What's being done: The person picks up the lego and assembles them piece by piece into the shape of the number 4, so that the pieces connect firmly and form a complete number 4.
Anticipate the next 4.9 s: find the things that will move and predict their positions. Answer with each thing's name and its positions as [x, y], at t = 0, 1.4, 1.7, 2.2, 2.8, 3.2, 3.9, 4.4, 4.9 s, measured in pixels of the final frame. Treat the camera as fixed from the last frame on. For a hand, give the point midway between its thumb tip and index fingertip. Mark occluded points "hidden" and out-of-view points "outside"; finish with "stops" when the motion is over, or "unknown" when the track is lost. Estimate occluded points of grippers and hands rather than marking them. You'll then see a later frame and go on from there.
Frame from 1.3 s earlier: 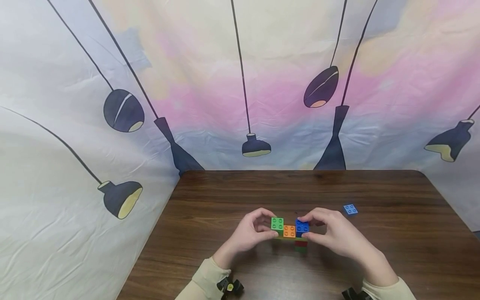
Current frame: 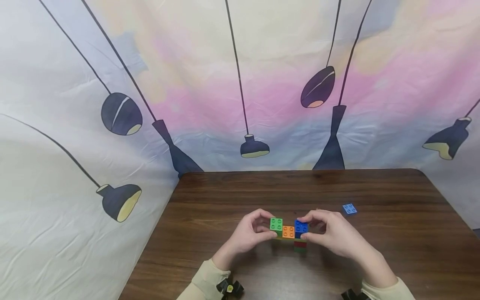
brown-orange lego brick: hidden [318, 215] [318, 215] [318, 215] [318, 219] [319, 219] [319, 217] [308, 199] [290, 210]
right hand: [294, 231] [313, 224] [321, 215] [311, 217] [312, 221] [315, 221] [315, 219] [303, 203] [286, 213]

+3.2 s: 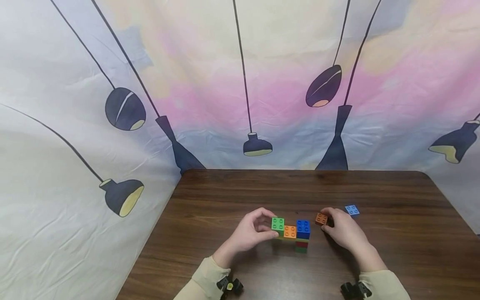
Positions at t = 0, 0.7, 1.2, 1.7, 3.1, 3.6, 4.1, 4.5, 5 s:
brown-orange lego brick: [321, 219] [321, 217] [311, 200] [292, 210] [280, 222] stops
right hand: [317, 221] [317, 220] [305, 203] [288, 213] [275, 226] [275, 228] [276, 229] [282, 221] [338, 205]

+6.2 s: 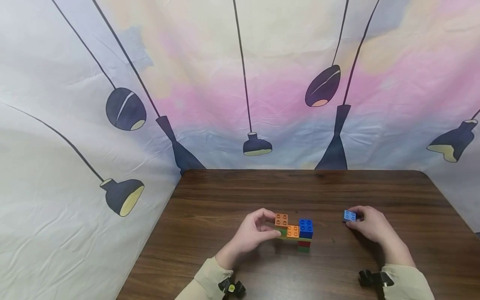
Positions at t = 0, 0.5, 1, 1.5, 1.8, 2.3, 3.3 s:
multicolored lego assembly: [294, 233] [295, 233] [294, 234] [294, 234] [294, 234] [294, 234] [288, 225]
brown-orange lego brick: [281, 220] [281, 220] [281, 221] [281, 221] [281, 221] [281, 220] [273, 201]
light blue lego brick: [349, 216] [314, 214] [306, 222] [306, 224] [307, 223] [305, 224] [293, 202]
left hand: [273, 229] [273, 228] [273, 229] [273, 228] [273, 228] [272, 228] [266, 216]
right hand: [343, 217] [307, 216] [297, 226] [298, 228] [298, 227] [298, 230] [292, 228]

